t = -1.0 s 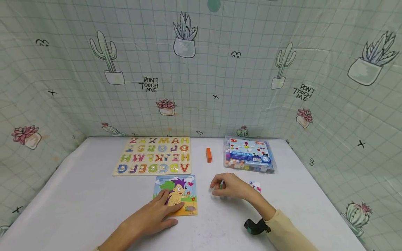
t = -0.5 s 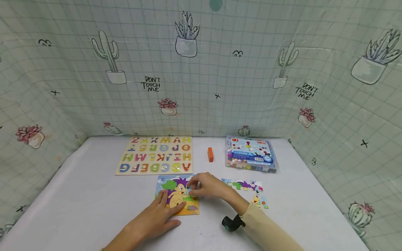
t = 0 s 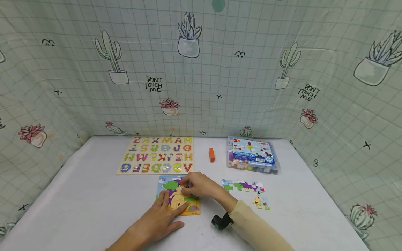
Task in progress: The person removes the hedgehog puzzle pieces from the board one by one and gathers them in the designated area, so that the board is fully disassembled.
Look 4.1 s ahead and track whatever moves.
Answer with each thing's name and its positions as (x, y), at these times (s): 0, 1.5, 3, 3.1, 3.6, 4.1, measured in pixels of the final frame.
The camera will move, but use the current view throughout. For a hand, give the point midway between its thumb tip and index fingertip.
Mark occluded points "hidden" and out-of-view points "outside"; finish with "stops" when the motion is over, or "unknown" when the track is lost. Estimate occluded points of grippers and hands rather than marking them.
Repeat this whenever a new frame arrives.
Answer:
hedgehog torso puzzle piece: (178, 195) (179, 196) (211, 196) (217, 197) (242, 201) (246, 202)
right hand: (182, 187) (182, 183) (214, 184) (220, 185) (244, 190) (247, 191)

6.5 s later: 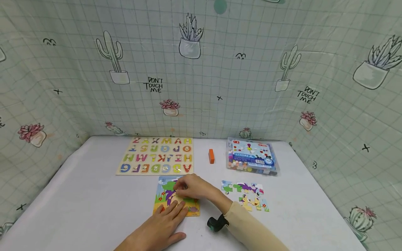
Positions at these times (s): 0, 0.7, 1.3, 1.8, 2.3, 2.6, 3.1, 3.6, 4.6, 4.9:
puzzle piece with purple spines and red flowers: (164, 196) (164, 196) (164, 196) (165, 195) (165, 195) (169, 194) (200, 194) (223, 200) (231, 205) (230, 205)
right hand: (178, 191) (173, 190) (173, 188) (172, 187) (172, 187) (177, 184) (203, 186) (226, 192) (235, 195) (233, 195)

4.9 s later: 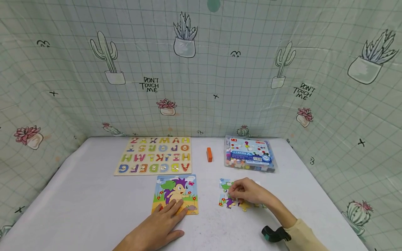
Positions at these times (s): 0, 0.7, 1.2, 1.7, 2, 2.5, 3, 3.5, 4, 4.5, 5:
corner puzzle piece with gray rock: (192, 208) (192, 208) (192, 208) (192, 208) (192, 208) (192, 208) (192, 208) (190, 207) (190, 211) (197, 211) (218, 215)
right hand: (231, 193) (217, 196) (202, 200) (190, 203) (185, 203) (183, 200) (186, 198) (188, 196) (189, 200) (196, 200) (215, 203)

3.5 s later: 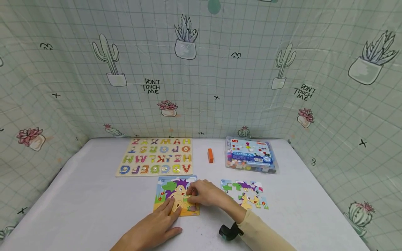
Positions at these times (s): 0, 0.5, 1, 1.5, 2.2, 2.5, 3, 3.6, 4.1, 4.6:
corner puzzle piece with gray rock: (192, 208) (191, 212) (198, 212) (219, 215) (269, 224) (270, 221) stops
right hand: (190, 197) (190, 201) (197, 200) (217, 203) (265, 211) (267, 209) (263, 207) (256, 202) (215, 197) (189, 200)

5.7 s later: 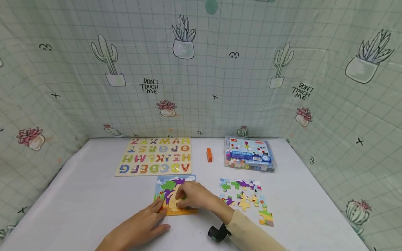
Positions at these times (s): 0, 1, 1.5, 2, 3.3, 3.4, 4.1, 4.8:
hedgehog feet puzzle piece: (176, 208) (176, 207) (177, 206) (203, 205) (246, 218) stops
right hand: (179, 201) (180, 200) (183, 198) (208, 197) (247, 209) (247, 209) (235, 204) (183, 201)

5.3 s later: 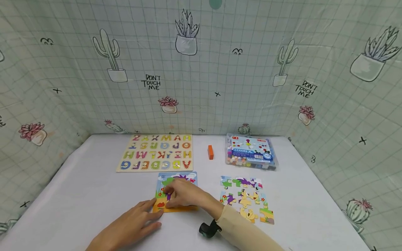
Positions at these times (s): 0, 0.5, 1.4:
corner puzzle piece with red mushrooms: (161, 205) (162, 204) (188, 205)
right hand: (166, 198) (166, 197) (191, 194)

